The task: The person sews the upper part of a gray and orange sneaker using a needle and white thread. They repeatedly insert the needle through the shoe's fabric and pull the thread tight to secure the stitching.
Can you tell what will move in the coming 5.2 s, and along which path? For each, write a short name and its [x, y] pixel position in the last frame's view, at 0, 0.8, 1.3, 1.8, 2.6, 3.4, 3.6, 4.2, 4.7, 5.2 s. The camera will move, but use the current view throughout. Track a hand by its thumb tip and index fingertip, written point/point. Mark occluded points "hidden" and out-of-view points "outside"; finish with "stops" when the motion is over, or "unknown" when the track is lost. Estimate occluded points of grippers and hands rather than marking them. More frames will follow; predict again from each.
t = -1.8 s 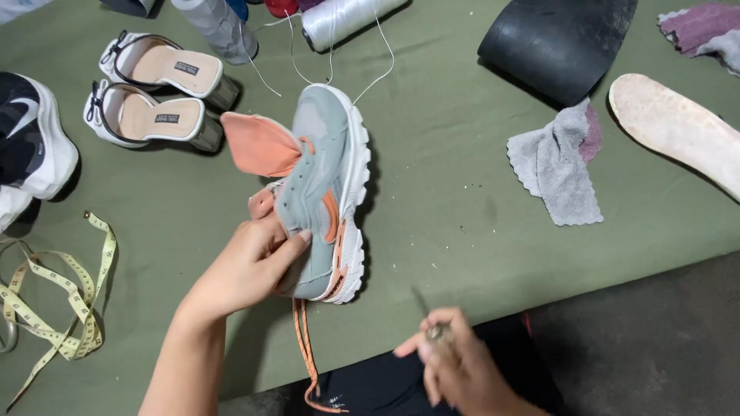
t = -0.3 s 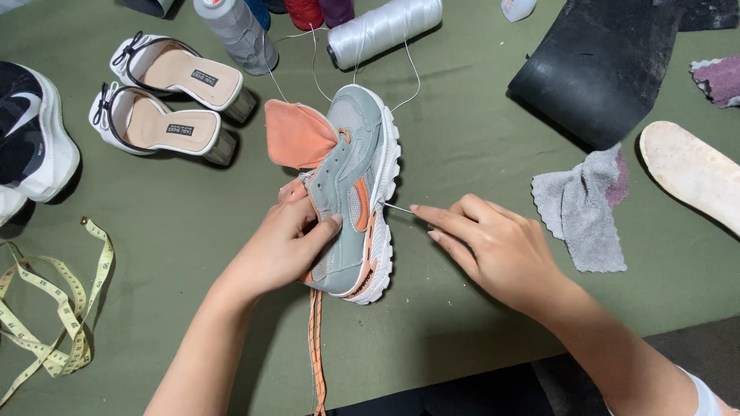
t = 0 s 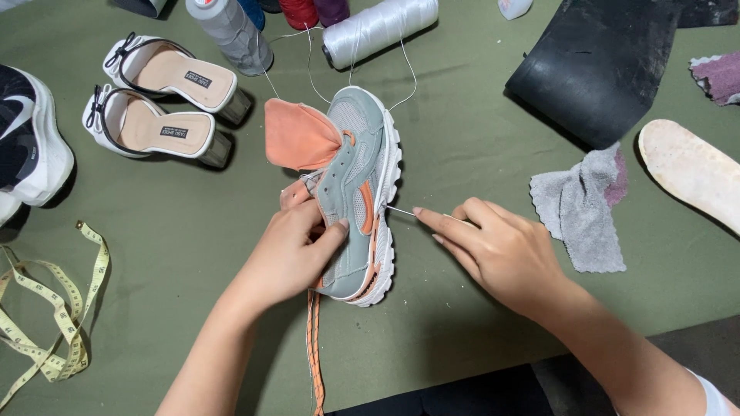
gray and orange sneaker: [350, 194] [342, 206] [319, 219] [309, 220] [310, 226] [332, 218] [339, 220] [335, 223] [352, 224] [317, 245]
wooden-handled needle awl: [434, 218] [428, 251] [397, 248] [363, 253] [371, 246] [411, 255] [407, 258] [403, 261] [405, 262] [420, 263]
left hand: [342, 222]/[332, 240] [359, 274]/[355, 285] [322, 278]/[270, 299] [315, 277]/[268, 301] [321, 275]/[288, 300] [354, 273]/[357, 274] [356, 271]/[365, 283] [359, 267]/[361, 268] [335, 231]/[339, 234] [295, 231]/[292, 227]
right hand: [439, 231]/[419, 215] [432, 257]/[409, 246] [408, 260]/[376, 244] [373, 252]/[354, 249] [376, 247]/[370, 251] [409, 259]/[399, 253] [411, 271]/[398, 250] [410, 270]/[402, 253] [408, 266]/[398, 249] [420, 274]/[418, 242]

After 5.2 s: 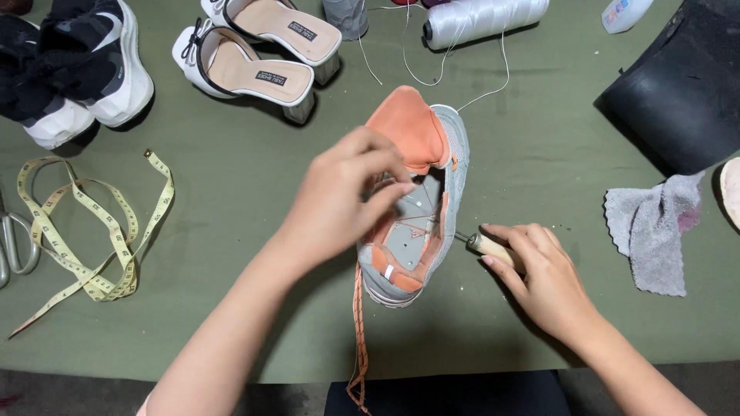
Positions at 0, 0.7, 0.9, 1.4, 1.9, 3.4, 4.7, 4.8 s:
gray and orange sneaker: [416, 208] [416, 208] [416, 208] [416, 208] [425, 200] [429, 205] [425, 222] [426, 222]
white thread strand: hidden [332, 310] [387, 216] [418, 195] [332, 338] [327, 340] [344, 246] [345, 247]
left hand: [402, 188]/[403, 183] [392, 203]/[389, 209] [396, 190]/[392, 201] [385, 245]/[379, 237] [406, 234]/[404, 248] [408, 257]/[406, 260] [401, 303]/[444, 252] [409, 312]/[446, 254]
right hand: [486, 260]/[488, 230] [456, 228]/[451, 160] [437, 211]/[408, 158] [425, 160]/[420, 164] [445, 192]/[460, 193] [440, 204]/[446, 206] [450, 209]/[444, 218] [447, 214]/[440, 222]

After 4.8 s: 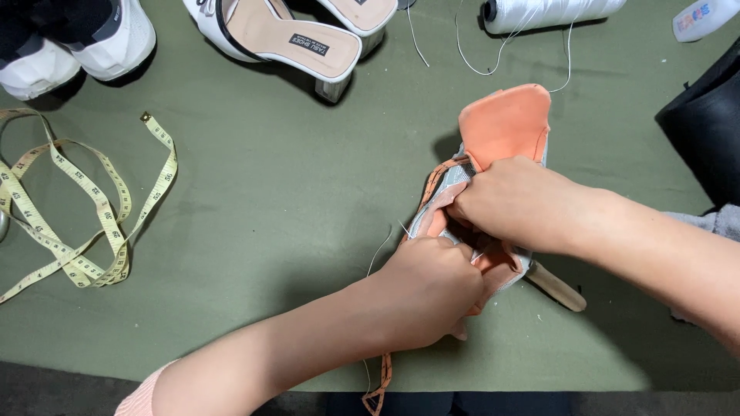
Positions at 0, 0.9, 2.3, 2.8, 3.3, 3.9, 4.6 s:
gray and orange sneaker: [476, 231] [477, 224] [507, 208] [521, 212] [524, 208] [510, 205] [527, 216]
wooden-handled needle awl: [554, 285] [554, 285] [554, 285] [554, 285] [540, 267] [530, 262] [527, 262]
white thread strand: [379, 248] [385, 248] [511, 283] [524, 301] [549, 291] [546, 299] [554, 315]
left hand: [448, 327]/[501, 271] [460, 338]/[442, 312] [491, 275]/[490, 279] [473, 265]/[546, 240] [521, 283]/[529, 286] [537, 299]/[536, 295] [529, 305]/[534, 298]
right hand: [497, 222]/[488, 230] [505, 231]/[519, 252] [524, 340]/[503, 315] [553, 366]/[516, 338] [524, 269]/[527, 248] [531, 263]/[524, 246] [528, 273]/[521, 252]

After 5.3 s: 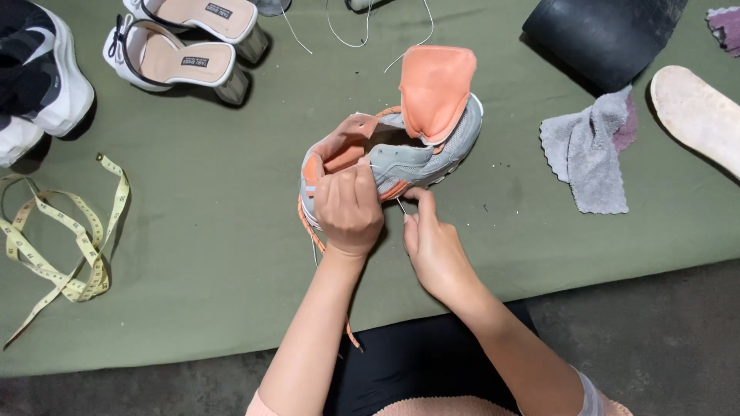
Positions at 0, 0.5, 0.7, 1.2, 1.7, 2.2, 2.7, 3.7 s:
gray and orange sneaker: [395, 156] [406, 158] [404, 156] [355, 113] [347, 114] [364, 213] stops
wooden-handled needle awl: [408, 220] [415, 221] [416, 223] [470, 226] [459, 226] [507, 173] [516, 191] [516, 191]
white thread strand: [372, 179] [379, 182] [333, 307] [420, 182] [407, 174] [393, 180] [375, 165] [396, 162]
left hand: [357, 163]/[362, 166] [366, 161]/[364, 161] [409, 188]/[381, 159] [379, 138]/[350, 133] [305, 157]/[308, 149] [301, 226]/[301, 221] [270, 252]/[284, 253] [224, 248]/[241, 250]
right hand: [412, 221]/[405, 199] [420, 223]/[410, 204] [418, 224]/[410, 201] [477, 227]/[464, 202] [461, 227]/[443, 199] [506, 176]/[515, 142] [391, 178]/[392, 156] [513, 184]/[489, 192]

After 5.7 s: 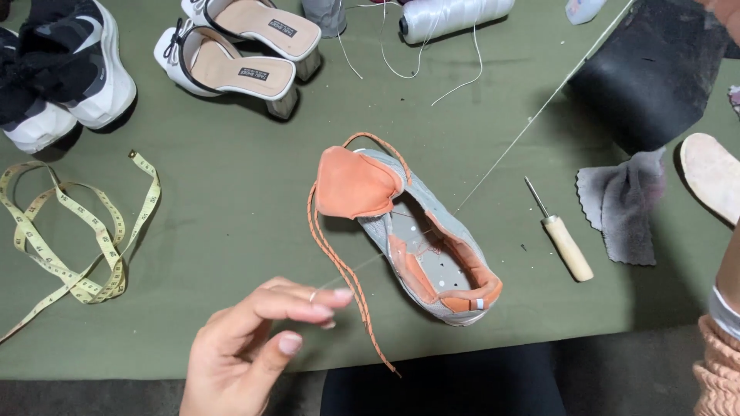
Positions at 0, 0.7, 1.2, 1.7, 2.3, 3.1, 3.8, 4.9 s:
gray and orange sneaker: [419, 237] [419, 237] [419, 237] [419, 237] [432, 256] [452, 263] [459, 262] [498, 258]
wooden-handled needle awl: [562, 237] [562, 237] [562, 237] [562, 237] [562, 237] [605, 232] [530, 297] [573, 307]
white thread strand: [491, 168] [501, 161] [506, 166] [476, 160] [465, 150] stops
left hand: [299, 325]/[324, 310] [477, 9]/[468, 31] outside/[438, 10] [423, 403]/[430, 368] [474, 287]/[455, 298] [441, 278]/[477, 221] [415, 250]/[443, 233] [466, 252]/[475, 229]

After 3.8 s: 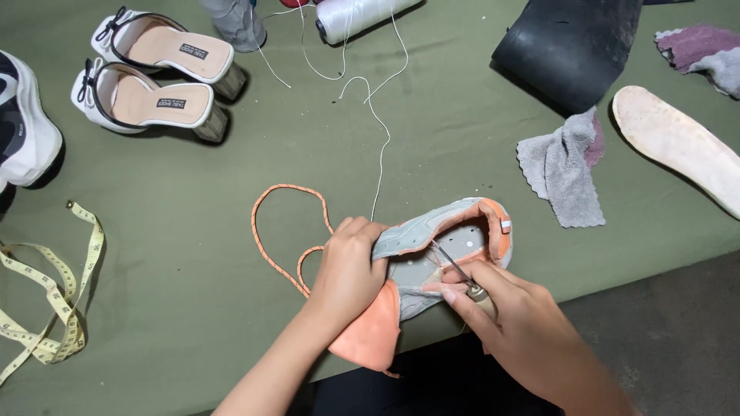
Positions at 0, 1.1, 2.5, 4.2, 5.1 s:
gray and orange sneaker: [416, 260] [451, 251] [493, 235] [493, 220] [435, 208]
wooden-handled needle awl: [474, 291] [514, 295] hidden hidden [445, 232]
left hand: [368, 257]/[394, 235] [416, 251]/[422, 226] [454, 258]/[464, 248] [430, 237]/[451, 218] [404, 219]/[402, 192]
right hand: [451, 292]/[441, 288] [499, 296]/[490, 252] [486, 295]/[499, 299] [497, 369]/[512, 374] [440, 241]/[438, 232]

